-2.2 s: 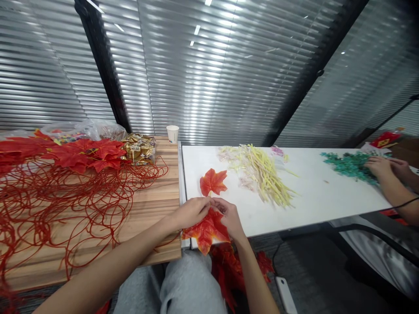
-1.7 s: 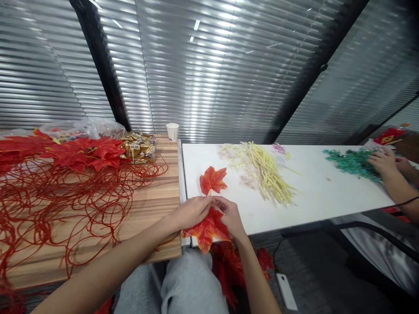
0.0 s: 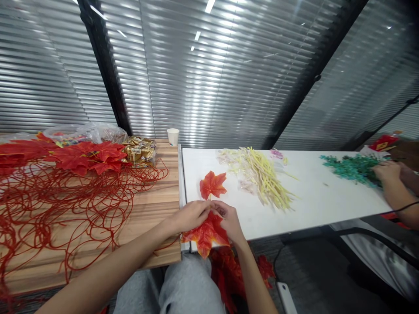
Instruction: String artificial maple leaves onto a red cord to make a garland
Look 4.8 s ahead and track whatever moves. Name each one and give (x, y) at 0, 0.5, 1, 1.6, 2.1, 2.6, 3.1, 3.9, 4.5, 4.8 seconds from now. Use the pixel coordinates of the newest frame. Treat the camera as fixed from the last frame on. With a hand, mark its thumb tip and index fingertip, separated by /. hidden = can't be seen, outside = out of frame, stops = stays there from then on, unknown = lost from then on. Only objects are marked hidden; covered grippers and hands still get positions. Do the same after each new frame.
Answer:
large red-orange maple leaf: (206, 234) (206, 234) (206, 234) (206, 234) (206, 234) (207, 231) (208, 227) (206, 216) (205, 220) (203, 212)
small red maple leaf: (213, 185) (213, 185) (213, 184) (213, 184) (213, 184) (207, 185) (203, 184) (194, 176) (204, 176) (203, 179)
red cord: hidden hidden hidden hidden hidden hidden (168, 240) (226, 236) (228, 232) (230, 234)
left hand: (209, 211)/(214, 213) (208, 211)/(214, 212) (208, 212)/(215, 211) (208, 212)/(213, 212) (208, 213)/(214, 213) (210, 210)/(215, 206) (209, 206)/(213, 202) (201, 194)/(206, 189) (206, 199)/(212, 195) (205, 197)/(207, 186)
right hand: (213, 211)/(208, 204) (213, 211)/(208, 205) (213, 211)/(208, 205) (213, 211)/(208, 206) (214, 211)/(208, 206) (214, 210)/(209, 201) (215, 210)/(211, 202) (217, 214)/(212, 205) (217, 206)/(215, 204) (221, 204)/(219, 200)

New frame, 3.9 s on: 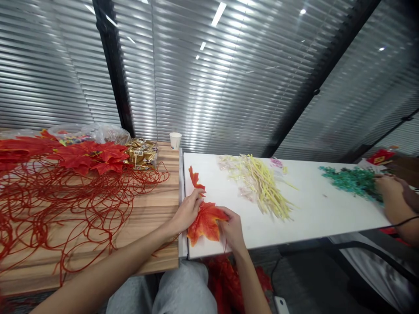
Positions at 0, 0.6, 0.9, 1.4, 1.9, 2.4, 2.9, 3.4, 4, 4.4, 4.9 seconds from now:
large red-orange maple leaf: (206, 222) (205, 226) (203, 217) (198, 217) (192, 207) (192, 221) (191, 209) (193, 214) (197, 216) stops
small red maple leaf: (196, 181) (206, 181) (204, 184) (204, 180) (197, 178) (201, 181) (199, 179) (198, 176) (205, 178) (208, 183) (208, 181)
red cord: (225, 243) (227, 239) (229, 242) (227, 243) (222, 237) (220, 232) (216, 238) (220, 238) stops
left hand: (202, 199)/(207, 194) (206, 204)/(212, 201) (206, 203)/(208, 191) (206, 198)/(207, 194) (201, 193)/(198, 190) (205, 202)/(202, 199) (199, 197)/(198, 191) (202, 199)/(200, 190) (199, 199)/(203, 197) (196, 200)/(204, 199) (198, 201)/(205, 200)
right hand: (217, 220)/(213, 210) (217, 212)/(215, 210) (222, 210)/(219, 206) (217, 209)/(212, 206) (208, 196)/(203, 195) (209, 194)/(206, 190) (203, 199)/(197, 195) (206, 199)/(203, 197) (207, 207)/(199, 200) stops

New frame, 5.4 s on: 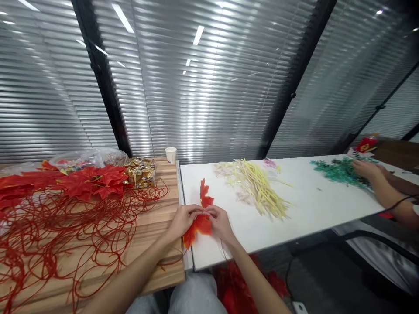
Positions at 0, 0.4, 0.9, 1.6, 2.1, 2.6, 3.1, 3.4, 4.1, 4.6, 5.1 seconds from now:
left hand: (200, 211)/(207, 212) (204, 214)/(204, 213) (200, 216)/(204, 210) (200, 215)/(205, 210) (201, 212)/(204, 208) (201, 212)/(204, 207) (205, 211)/(207, 206) (207, 212)/(206, 208) (209, 215)/(209, 206) stops

